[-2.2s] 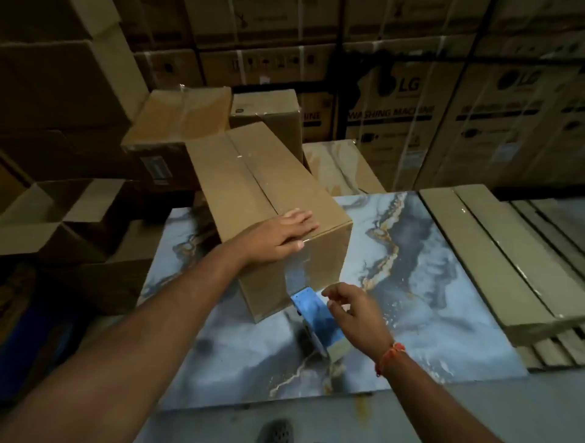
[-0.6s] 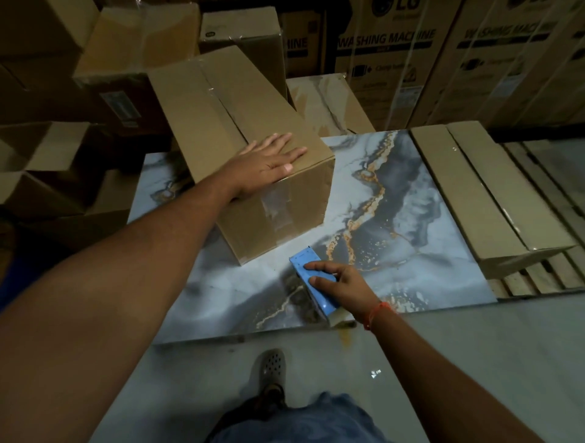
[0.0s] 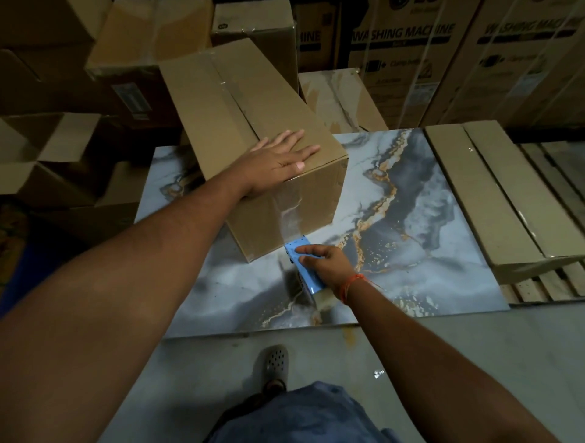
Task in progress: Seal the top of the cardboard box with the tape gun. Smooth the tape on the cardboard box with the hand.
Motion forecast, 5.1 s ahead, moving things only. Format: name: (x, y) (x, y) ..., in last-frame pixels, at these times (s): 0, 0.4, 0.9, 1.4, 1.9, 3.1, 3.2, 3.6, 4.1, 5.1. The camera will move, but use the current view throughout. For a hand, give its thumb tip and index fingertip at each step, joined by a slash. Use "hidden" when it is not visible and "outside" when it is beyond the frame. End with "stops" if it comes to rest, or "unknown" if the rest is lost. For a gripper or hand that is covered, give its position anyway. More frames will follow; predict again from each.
blue tape gun with clear tape roll: (308, 271) (311, 282) (311, 283) (307, 273) (322, 306) (374, 263) (375, 264) (370, 270) stops
left hand: (300, 161)/(315, 145) (301, 163)/(315, 146) (300, 163)/(315, 145) (301, 162)/(315, 146) (302, 163)/(316, 146) (302, 162)/(317, 145) (302, 162)/(317, 145) (302, 162)/(319, 143) (287, 167)/(310, 148) (287, 166)/(311, 148)
right hand: (301, 259)/(298, 251) (307, 273)/(301, 265) (305, 272)/(298, 262) (295, 256)/(288, 252) (318, 278)/(312, 276) (364, 279)/(355, 256) (359, 282)/(355, 258) (305, 243)/(332, 226) (267, 218)/(296, 217) (264, 187)/(295, 175)

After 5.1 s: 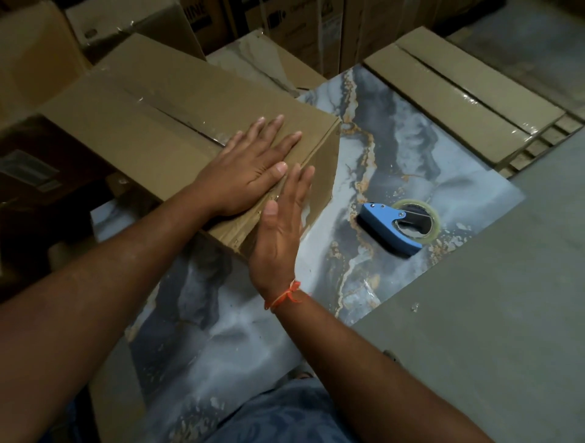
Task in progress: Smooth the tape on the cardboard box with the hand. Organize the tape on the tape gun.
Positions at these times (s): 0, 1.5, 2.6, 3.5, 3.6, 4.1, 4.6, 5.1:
blue tape gun with clear tape roll: (399, 227) (387, 194) (380, 213) (392, 208) (392, 207) (402, 202) (400, 202) (394, 200)
left hand: (282, 164)/(294, 130) (384, 204)/(375, 200) (386, 228)/(364, 196) (394, 225)/(378, 191) (394, 224)/(377, 191) (412, 215)/(385, 185) (418, 213)/(381, 185) (409, 211)/(377, 183)
right hand: (273, 200)/(296, 169) (398, 212)/(416, 165) (421, 201)/(404, 165) (413, 183)/(394, 191) (414, 180)/(394, 191) (415, 187)/(411, 191) (428, 176)/(423, 182) (434, 167)/(430, 171)

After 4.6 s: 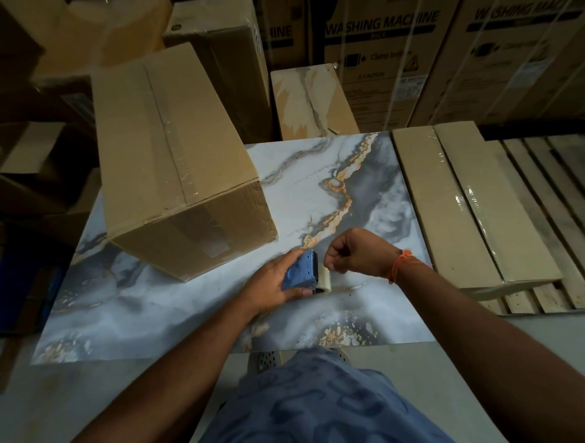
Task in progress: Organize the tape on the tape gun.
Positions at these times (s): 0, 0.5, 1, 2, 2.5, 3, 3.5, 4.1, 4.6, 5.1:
blue tape gun with clear tape roll: (305, 273) (293, 268) (280, 267) (290, 274) (314, 279) (336, 275) (308, 275) (302, 273) stops
left hand: (313, 291)/(305, 250) (300, 285)/(297, 246) (290, 284)/(286, 245) (287, 289)/(288, 253) (305, 291)/(307, 265) (319, 279)/(319, 270) (330, 271)/(325, 253) (350, 250)/(357, 248) (353, 247)/(354, 248) (356, 246)/(356, 248)
right hand: (337, 264)/(329, 267) (339, 259)/(332, 260) (357, 255)/(355, 256) (388, 254)/(383, 255) (400, 260)/(394, 257) (386, 252)/(381, 248) (372, 248)/(371, 220) (365, 246)/(367, 222) (359, 273)/(389, 263) (358, 269)/(379, 263)

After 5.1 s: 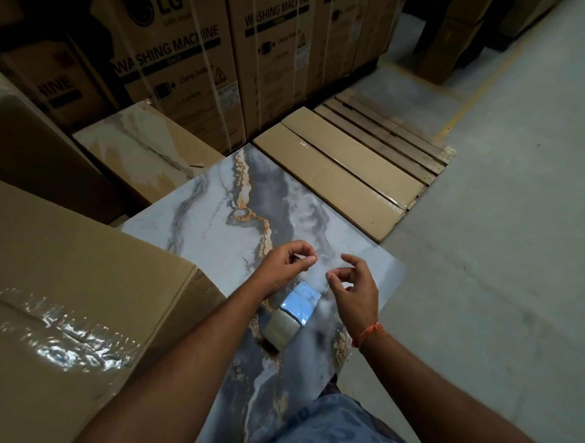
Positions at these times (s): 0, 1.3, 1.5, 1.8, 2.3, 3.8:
left hand: (315, 258)/(315, 258) (305, 274)/(307, 257) (306, 283)/(309, 270) (296, 286)/(301, 283) (281, 273)/(279, 287) (302, 332)/(300, 318)
right hand: (329, 275)/(341, 258) (321, 283)/(318, 284) (322, 284)/(321, 284) (317, 299)/(317, 299) (304, 309)/(303, 311) (334, 338)/(343, 336)

